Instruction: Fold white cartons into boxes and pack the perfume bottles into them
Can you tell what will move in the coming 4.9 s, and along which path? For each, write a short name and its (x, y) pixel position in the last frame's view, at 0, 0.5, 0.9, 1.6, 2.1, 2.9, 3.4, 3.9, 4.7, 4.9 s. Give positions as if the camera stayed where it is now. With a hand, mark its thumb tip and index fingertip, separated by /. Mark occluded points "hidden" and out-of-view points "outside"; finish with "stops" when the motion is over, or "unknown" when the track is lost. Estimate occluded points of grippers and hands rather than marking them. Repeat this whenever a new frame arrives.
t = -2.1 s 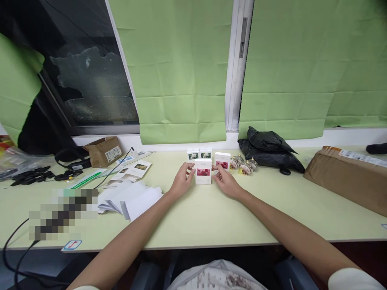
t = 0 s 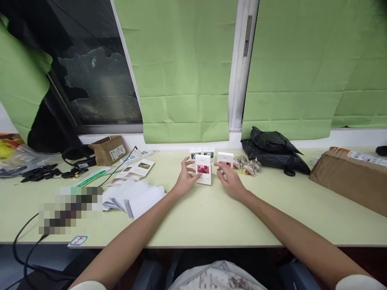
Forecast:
white perfume box with red picture: (203, 169) (198, 168) (198, 167) (196, 166) (196, 164) stops
white perfume box with red picture: (226, 160) (225, 165) (222, 165) (217, 168) (217, 165) stops
plain white folding carton: (147, 201) (147, 201) (147, 201) (147, 201) (147, 201) (147, 201) (147, 201) (147, 201) (154, 195) (172, 206)
left hand: (201, 173)/(190, 157) (196, 171)/(193, 167) (194, 171)/(192, 164) (192, 169)/(191, 166) (190, 171)/(189, 161) (191, 174)/(188, 162) (192, 175)/(188, 163) (191, 175)/(188, 163) (162, 199)/(156, 194) (174, 218)/(174, 207)
right hand: (219, 173)/(213, 165) (226, 164)/(235, 156) (225, 167)/(226, 162) (222, 169)/(222, 163) (222, 170)/(221, 162) (222, 172)/(221, 166) (221, 172)/(220, 168) (221, 172)/(221, 167) (221, 180)/(224, 179) (221, 180)/(224, 180)

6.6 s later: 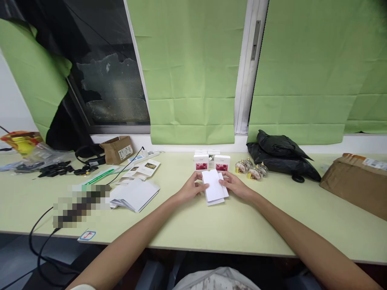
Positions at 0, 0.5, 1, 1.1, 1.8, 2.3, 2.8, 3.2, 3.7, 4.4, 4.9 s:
plain white folding carton: (215, 186) (214, 180) (210, 179) stops
left hand: (209, 184)/(205, 179) (203, 175)/(207, 167) (201, 172)/(204, 166) (203, 174)/(205, 167) (210, 185)/(207, 169) (210, 184)/(205, 168) (210, 182)/(207, 175) (209, 181)/(207, 172) stops

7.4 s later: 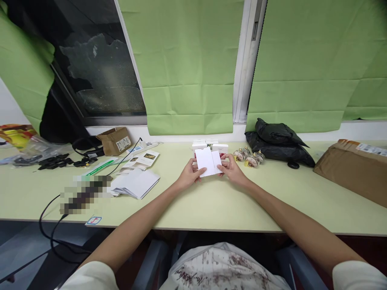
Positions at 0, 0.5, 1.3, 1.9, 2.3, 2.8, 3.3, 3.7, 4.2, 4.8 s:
white perfume box with red picture: (200, 147) (200, 147) (200, 147) (200, 154) (199, 155) (199, 154) (201, 161) (204, 161) stops
plain white folding carton: (208, 162) (208, 164) (212, 167) (212, 167) (210, 172) (212, 167) (216, 158) (212, 164) stops
left hand: (207, 168)/(200, 163) (209, 171)/(203, 165) (206, 169)/(205, 167) (199, 163)/(191, 153) (202, 165)/(196, 154) (197, 163)/(194, 158) (189, 165)/(197, 158) (196, 168)/(201, 160) (201, 169)/(204, 162) (200, 170)/(204, 162)
right hand: (218, 165)/(223, 160) (216, 169)/(216, 168) (215, 170)/(213, 162) (215, 170)/(213, 161) (213, 173)/(210, 166) (215, 169)/(214, 160) (222, 161)/(222, 157) (220, 165)/(217, 162) stops

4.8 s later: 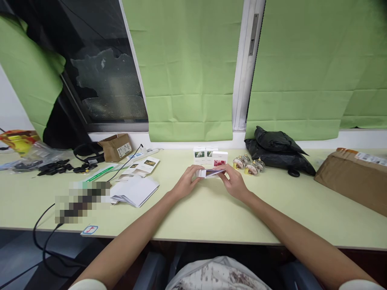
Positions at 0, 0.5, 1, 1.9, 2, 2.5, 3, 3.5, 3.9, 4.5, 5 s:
plain white folding carton: (213, 172) (213, 173) (211, 178) (210, 181) (210, 181) (209, 179) (207, 173) (206, 173) (205, 173) (204, 173) hidden
left hand: (200, 178)/(205, 169) (200, 178)/(205, 169) (201, 181)/(209, 173) (203, 180)/(209, 173) (202, 181)/(209, 174) (198, 179)/(205, 171) (200, 176)/(203, 169) (205, 177)/(203, 170) (202, 176)/(200, 169) (197, 177)/(200, 170) (199, 172)/(195, 166)
right hand: (220, 174)/(215, 171) (220, 173)/(216, 170) (220, 174)/(214, 174) (217, 177)/(211, 178) (216, 178)/(211, 178) (214, 181)/(210, 178) (214, 182)/(213, 172) (215, 178)/(215, 164) (218, 175)/(218, 163) (218, 175)/(217, 168) (218, 175)/(217, 168)

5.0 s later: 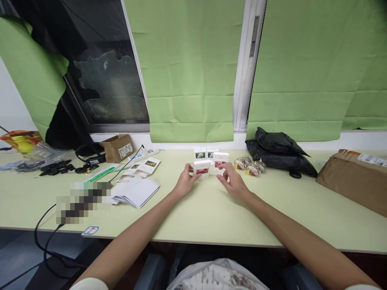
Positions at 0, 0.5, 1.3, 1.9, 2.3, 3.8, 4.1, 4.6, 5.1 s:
plain white folding carton: (140, 192) (140, 192) (140, 192) (140, 192) (140, 192) (173, 198) (206, 201) (214, 190) (209, 189)
left hand: (200, 173)/(196, 167) (197, 170)/(194, 165) (194, 171)/(191, 163) (190, 168)/(186, 159) (187, 165)/(186, 164) (173, 205)/(178, 193) (209, 216)/(211, 196) (219, 198)/(220, 181) (214, 184)/(212, 172)
right hand: (219, 176)/(218, 169) (220, 175)/(219, 167) (229, 166)/(234, 159) (223, 172)/(226, 162) (223, 172)/(225, 164) (221, 173)/(223, 169) (222, 170)/(227, 165) (226, 169)/(227, 166) (225, 170)/(224, 170)

